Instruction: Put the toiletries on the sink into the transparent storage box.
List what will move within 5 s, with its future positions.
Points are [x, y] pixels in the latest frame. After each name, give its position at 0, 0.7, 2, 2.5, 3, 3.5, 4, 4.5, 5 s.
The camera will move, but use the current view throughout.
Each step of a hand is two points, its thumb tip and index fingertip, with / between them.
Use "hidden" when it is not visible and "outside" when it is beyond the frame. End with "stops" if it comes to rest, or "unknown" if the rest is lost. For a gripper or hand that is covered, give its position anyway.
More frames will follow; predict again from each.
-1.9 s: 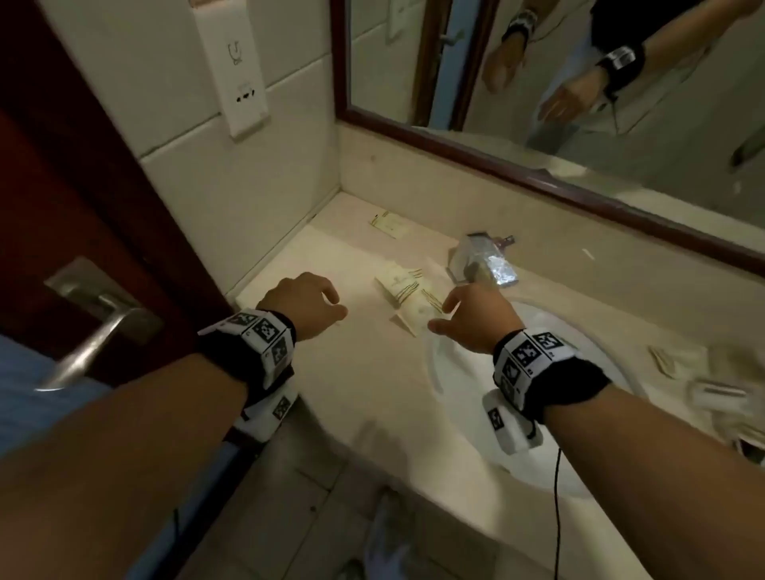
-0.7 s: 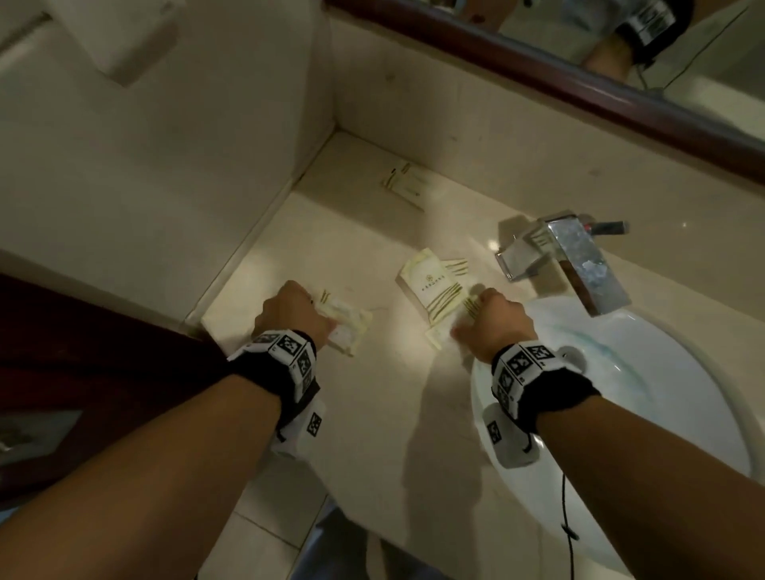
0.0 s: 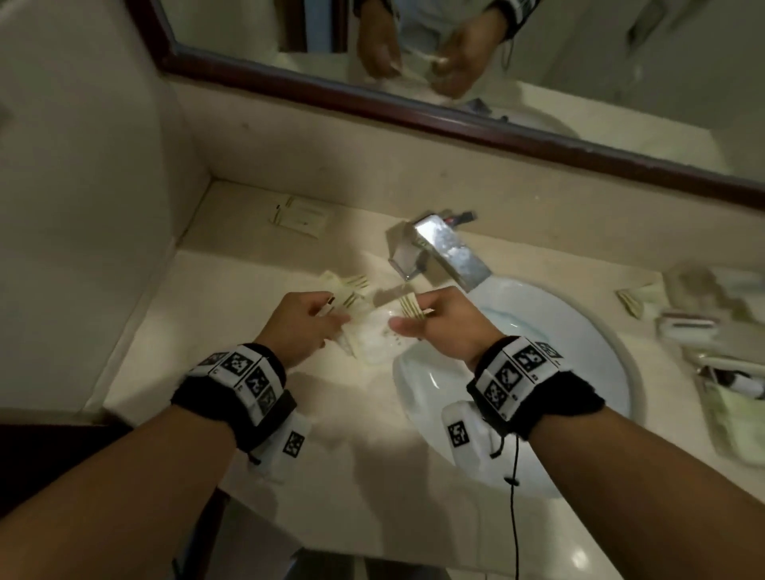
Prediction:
cream sachet with clear back: [344, 325] [617, 398] outside outside outside outside outside outside outside
cream sachet with clear back: [385, 325] [615, 404] outside outside outside outside outside outside outside
left hand: [350, 314]/[344, 314] [595, 400]/[609, 375] [764, 417]/[763, 395] outside [760, 440]/[738, 421] [740, 421]/[741, 410] outside outside outside/[763, 390]
right hand: [386, 324]/[396, 330] [625, 398]/[630, 404] outside outside outside outside outside outside outside

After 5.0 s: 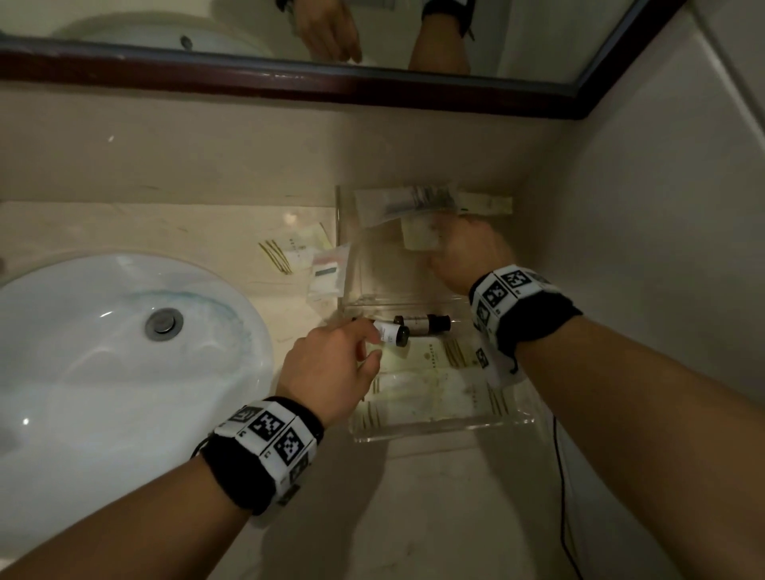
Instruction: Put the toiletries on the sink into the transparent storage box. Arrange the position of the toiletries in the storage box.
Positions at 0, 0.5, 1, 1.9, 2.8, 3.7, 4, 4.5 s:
cream striped sachet: [423, 232] [418, 257] [433, 325] [475, 401] [487, 394] [482, 386] stops
comb in frosted wrapper: [406, 202] [406, 202] [406, 202] [406, 202] [406, 202] [406, 202] [415, 198] [420, 211]
left hand: [378, 350]/[379, 340] [384, 330]/[383, 326] [424, 296]/[415, 301] [440, 402]/[446, 380] [476, 406]/[480, 386] [421, 229]/[421, 216] [398, 231]/[398, 193] [406, 202]/[403, 207]
right hand: [432, 256]/[432, 229] [442, 270]/[440, 257] [456, 338]/[448, 321] [512, 392]/[502, 388] [500, 372]/[513, 373] [486, 313]/[495, 311] [489, 306]/[495, 306] [498, 311]/[506, 312]

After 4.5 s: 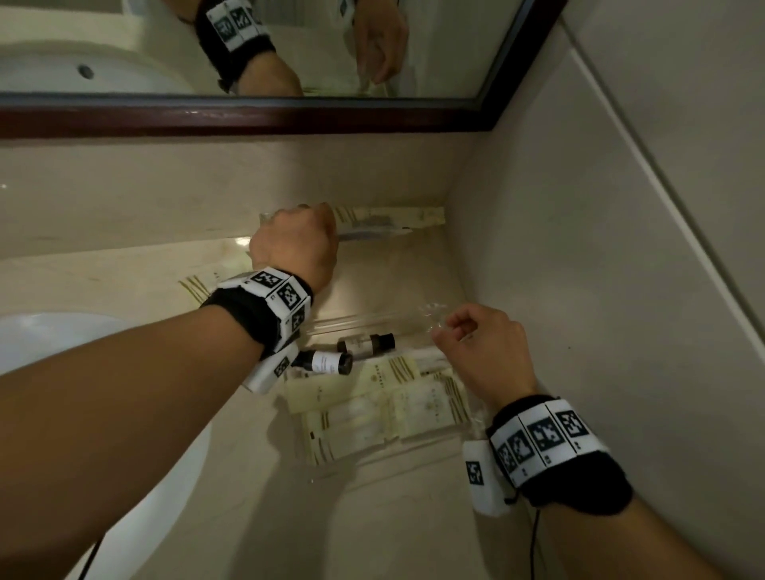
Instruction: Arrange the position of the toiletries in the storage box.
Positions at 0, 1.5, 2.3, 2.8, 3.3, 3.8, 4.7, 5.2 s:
comb in frosted wrapper: [347, 233] [421, 408] [419, 415] stops
pink and white vanity kit packet: [259, 307] [259, 307] [253, 306] [249, 305] [291, 305] [403, 355] [433, 358] [425, 354]
left hand: [331, 225]/[331, 229] [388, 398]/[400, 388] [297, 301]/[295, 315] [238, 311]/[239, 326] [274, 313]/[263, 315] [393, 359]/[381, 365] [419, 367]/[418, 363] [369, 239]/[362, 232]
right hand: [436, 325]/[445, 325] [444, 394]/[482, 384] [329, 324]/[349, 339] [258, 305]/[279, 319] [317, 307]/[326, 330] [431, 348]/[438, 362] [440, 357]/[447, 348] [425, 299]/[431, 297]

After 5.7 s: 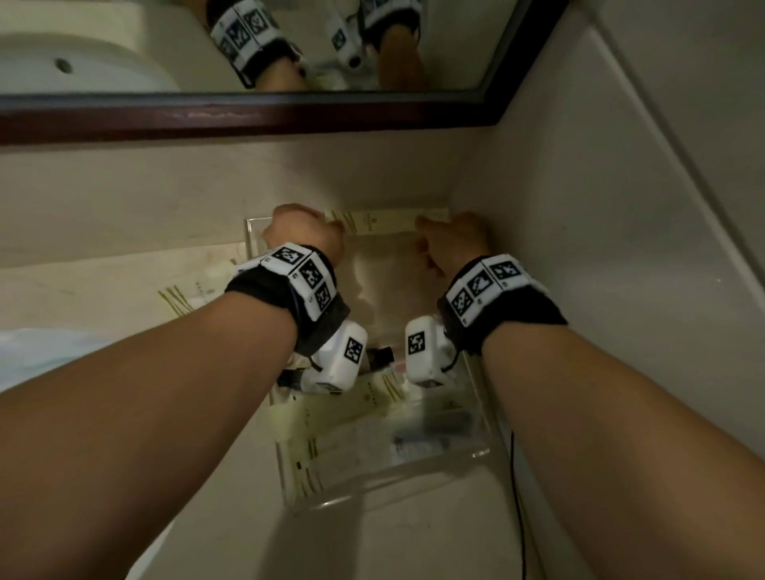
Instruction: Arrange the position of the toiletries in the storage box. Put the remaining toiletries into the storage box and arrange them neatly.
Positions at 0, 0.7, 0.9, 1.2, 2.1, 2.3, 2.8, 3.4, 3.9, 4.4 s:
long cream packet: [382, 221] [383, 224] [383, 222] [378, 216] [378, 362] [378, 389] [366, 416] [357, 411] [393, 410] [393, 410]
left hand: [341, 215]/[326, 217] [352, 225]/[323, 229] [335, 219]/[333, 221] [329, 214]/[330, 220] [319, 358]/[318, 366] [328, 380]/[318, 392] [309, 407]/[301, 414] [306, 400]/[293, 409] [171, 333]/[169, 350] [176, 298]/[177, 302]
right hand: [416, 219]/[418, 245] [415, 210]/[414, 224] [412, 205]/[411, 214] [417, 202]/[415, 221] [421, 345]/[433, 370] [414, 372]/[429, 366] [406, 387]/[425, 383] [395, 386]/[425, 375] [275, 331]/[295, 324] [229, 303]/[252, 306]

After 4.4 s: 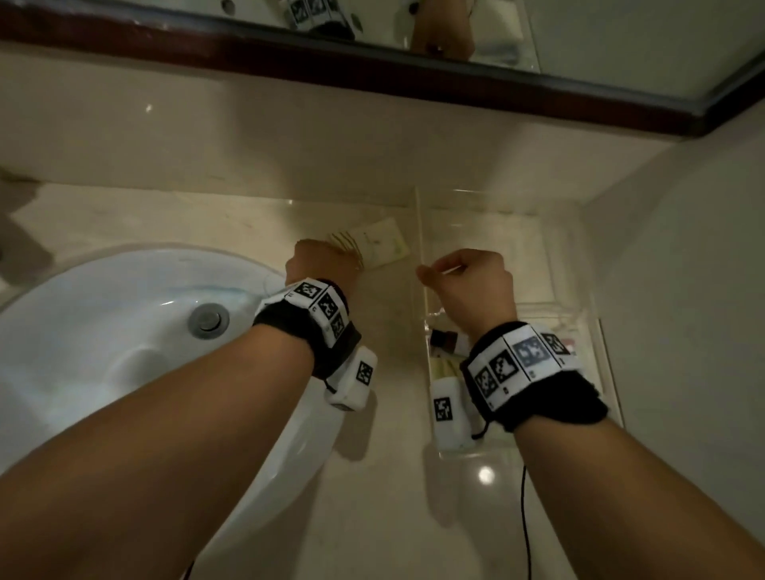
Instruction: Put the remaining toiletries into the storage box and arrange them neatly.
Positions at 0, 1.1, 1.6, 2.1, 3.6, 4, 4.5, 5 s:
cream striped sachet: [371, 245] outside outside outside [508, 399] [502, 399] [493, 415] [497, 421]
cream striped sachet: hidden outside outside outside [639, 422] [623, 419] [618, 433] [596, 428]
left hand: [347, 248]/[339, 252] outside outside outside [496, 411]/[508, 394] [490, 400]/[499, 387] [492, 424]/[488, 412] [514, 400]/[515, 403]
right hand: [418, 261]/[431, 268] outside outside outside [591, 405]/[627, 394] [598, 405]/[639, 389] [569, 419]/[565, 428] [567, 400]/[570, 385]

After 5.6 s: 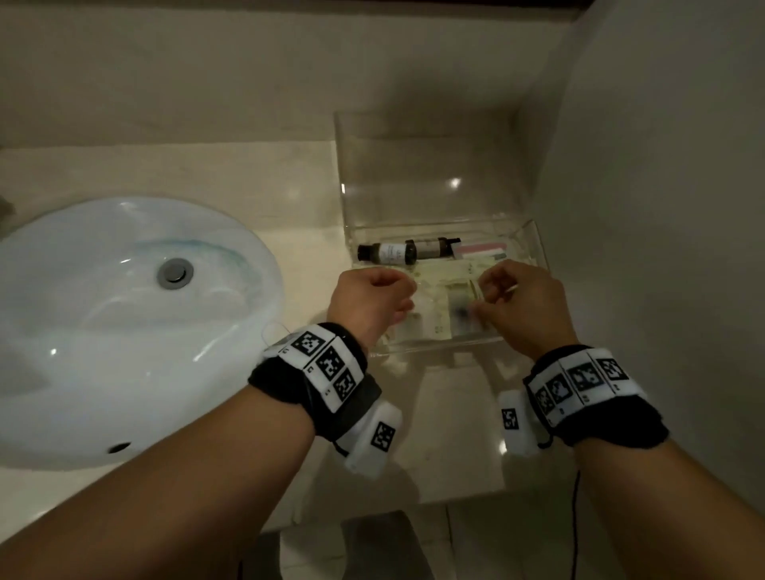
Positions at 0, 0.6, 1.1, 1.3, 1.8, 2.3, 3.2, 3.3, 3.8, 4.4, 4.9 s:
cream striped sachet: [483, 291] hidden hidden hidden hidden hidden hidden hidden [499, 305] stops
cream striped sachet: outside outside outside outside outside outside outside outside [57, 170] [417, 246] [433, 276]
small cream sachet: outside outside outside outside outside outside outside outside [135, 120] [506, 268] [484, 260]
left hand: [410, 283]/[413, 284] outside outside outside outside outside outside outside [38, 144]/[67, 138] [415, 232]/[421, 251] [441, 266]/[424, 250]
right hand: [468, 307]/[480, 290] outside/[13, 264] outside outside outside outside outside outside [71, 122]/[41, 140] [520, 267]/[514, 279] [499, 262]/[538, 264]

